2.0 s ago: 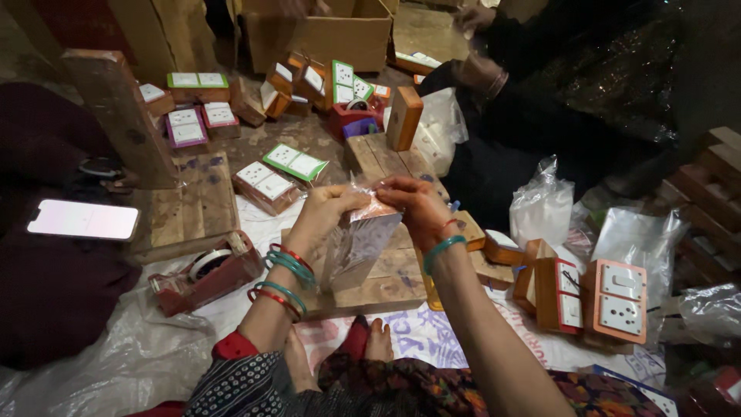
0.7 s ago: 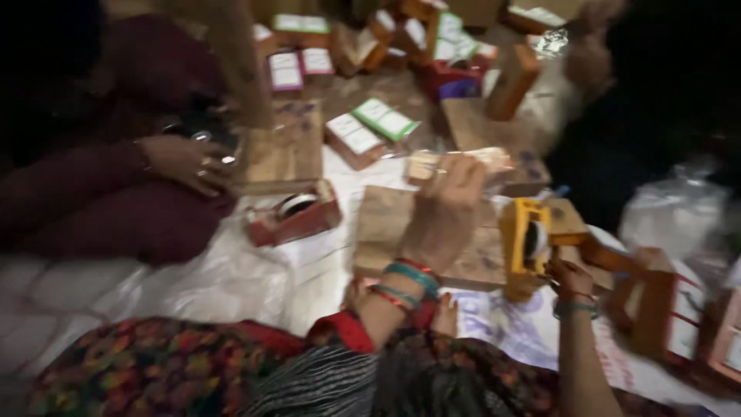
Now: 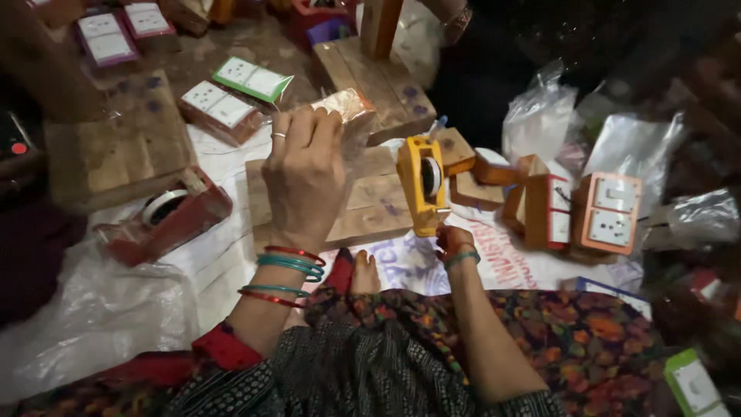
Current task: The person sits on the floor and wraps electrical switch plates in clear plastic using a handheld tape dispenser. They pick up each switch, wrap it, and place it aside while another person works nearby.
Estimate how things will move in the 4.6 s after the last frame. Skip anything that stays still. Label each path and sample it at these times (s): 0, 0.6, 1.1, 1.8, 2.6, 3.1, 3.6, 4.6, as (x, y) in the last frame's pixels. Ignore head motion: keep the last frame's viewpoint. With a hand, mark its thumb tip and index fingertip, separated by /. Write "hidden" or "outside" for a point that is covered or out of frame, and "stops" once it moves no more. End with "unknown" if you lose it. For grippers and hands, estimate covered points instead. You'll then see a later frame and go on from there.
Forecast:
long red-faced wooden switchboard in clear plastic: (340, 125) (359, 121) (357, 126) (350, 137) (363, 148) (351, 148) (364, 156) (339, 158)
left hand: (337, 134)/(335, 128) (360, 145)/(362, 128) (361, 152)/(364, 108) (357, 156)/(343, 103) (368, 165)/(354, 127) (343, 157)/(332, 115) (353, 157)/(279, 100) (353, 162)/(329, 134)
right hand: (432, 220)/(431, 225) (457, 140)/(454, 136) (372, 125)/(384, 113) (409, 180)/(418, 178) (443, 183)/(441, 186) (409, 232)/(412, 237) (431, 163)/(428, 157) (340, 208)/(360, 207)

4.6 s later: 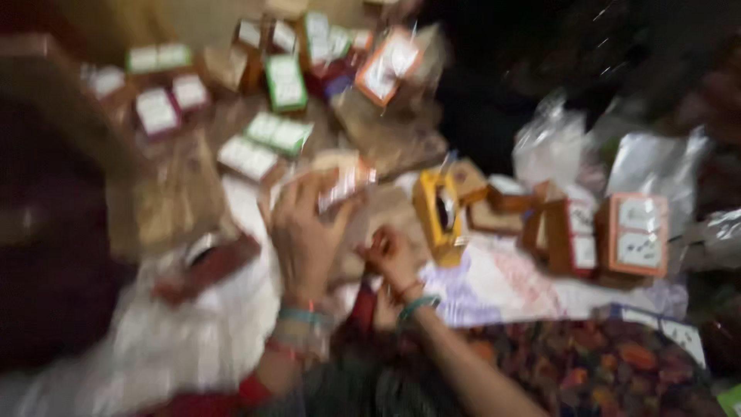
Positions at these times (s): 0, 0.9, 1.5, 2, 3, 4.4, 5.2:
long red-faced wooden switchboard in clear plastic: (345, 197) (333, 235) (365, 242) (363, 253) (368, 248) (364, 238) (370, 235)
left hand: (358, 200)/(335, 176) (284, 273)/(249, 248) (355, 257)/(362, 228) (355, 270)/(355, 246) (362, 265)/(354, 233) (348, 272)/(345, 245) (347, 269)/(346, 243)
right hand: (357, 243)/(376, 240) (390, 270)/(392, 273) (470, 214)/(468, 217) (461, 219)/(459, 219) (405, 229)/(403, 227) (470, 217)/(469, 217) (455, 251)/(460, 256)

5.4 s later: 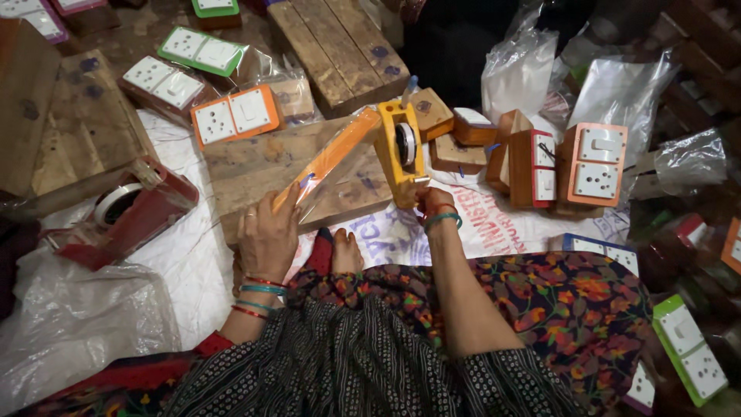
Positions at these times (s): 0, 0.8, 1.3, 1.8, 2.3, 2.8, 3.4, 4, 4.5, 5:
long red-faced wooden switchboard in clear plastic: (318, 174) (324, 172) (324, 169) (326, 171) (324, 175) (328, 170) (323, 172) (326, 167) (339, 163) (335, 162)
left hand: (297, 212)/(295, 183) (306, 204)/(277, 166) (305, 204)/(298, 172) (307, 199)/(298, 169) (293, 235)/(273, 185) (285, 235)/(267, 202) (280, 235)/(266, 205) (283, 235)/(266, 207) (301, 231)/(290, 200) (313, 230)/(274, 187)
right hand: (410, 188)/(414, 191) (315, 180)/(318, 183) (313, 183)/(333, 174) (310, 186)/(333, 182) (319, 198)/(335, 194) (448, 153)/(452, 149) (423, 167)/(420, 168) (374, 175)/(376, 181) (312, 219)/(325, 206) (305, 225)/(319, 207)

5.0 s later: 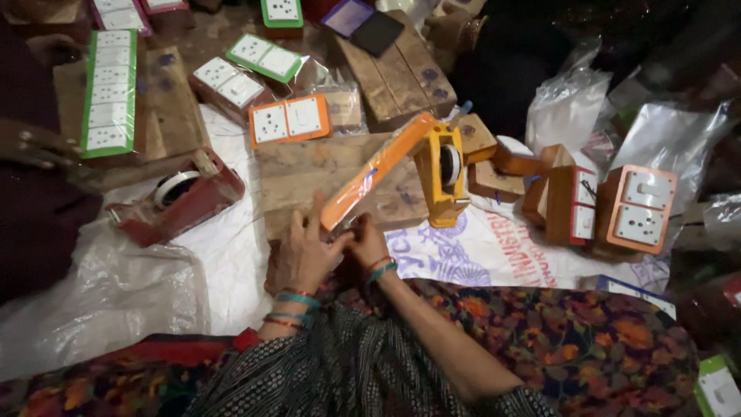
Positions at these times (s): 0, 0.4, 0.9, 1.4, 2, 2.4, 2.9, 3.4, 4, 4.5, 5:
long red-faced wooden switchboard in clear plastic: (375, 176) (381, 194) (346, 201) (322, 183) (288, 216) (277, 206) (293, 209) (303, 208) (337, 198) (292, 238) (294, 235)
left hand: (347, 239)/(317, 193) (351, 256)/(349, 216) (323, 202)/(314, 186) (282, 171)/(283, 143) (242, 184)/(248, 171) (201, 179)/(204, 169) (230, 188)/(242, 175) (251, 200)/(256, 186) (141, 172)/(187, 180) (261, 212)/(236, 236) (263, 212)/(231, 207)
right hand: (337, 233)/(353, 218) (390, 177)/(394, 194) (351, 214)/(365, 208) (352, 228)/(358, 200) (314, 243)/(317, 201) (310, 236)/(313, 200) (316, 236)/(321, 194) (323, 237)/(324, 195) (343, 230)/(344, 193) (320, 247)/(315, 209) (315, 245)/(313, 207)

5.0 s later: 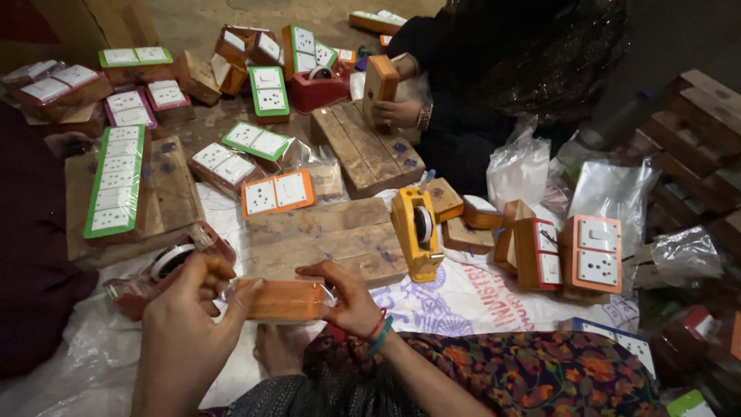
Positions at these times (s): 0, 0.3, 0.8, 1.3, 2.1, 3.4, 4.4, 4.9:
long red-faced wooden switchboard in clear plastic: (284, 301) (279, 301) (284, 295) (266, 268) (285, 251) (331, 253) (336, 233) (335, 204)
left hand: (256, 281)/(226, 279) (252, 280)/(229, 287) (248, 277)/(229, 286) (266, 275)/(238, 247) (263, 248)/(254, 230) (324, 265)/(267, 219) (334, 247)/(289, 206) (324, 216)/(274, 186)
right hand: (304, 310)/(302, 273) (301, 311)/(300, 272) (304, 307)/(303, 269) (294, 293)/(298, 253) (436, 233)/(441, 233) (437, 207)/(434, 208) (361, 223)/(382, 195) (367, 207)/(370, 192)

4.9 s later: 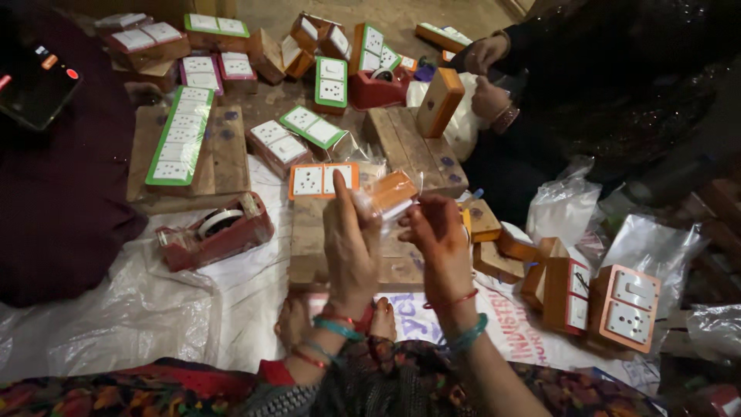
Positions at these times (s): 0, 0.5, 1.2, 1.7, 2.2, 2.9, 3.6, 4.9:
long red-faced wooden switchboard in clear plastic: (388, 203) (370, 228) (337, 219) (340, 220) (372, 244) (391, 248) (414, 276) (379, 256)
left hand: (378, 213)/(336, 173) (351, 187)/(352, 190) (335, 252)/(315, 228) (339, 244)/(315, 219) (385, 256)/(346, 227) (397, 268)/(367, 227) (420, 294)/(351, 238) (361, 247)/(351, 225)
right hand: (417, 213)/(422, 200) (398, 215)/(396, 195) (440, 226)/(434, 221) (466, 260)/(466, 258) (470, 252)/(469, 254) (477, 243)/(473, 243) (437, 294)/(453, 279) (364, 276)/(404, 235)

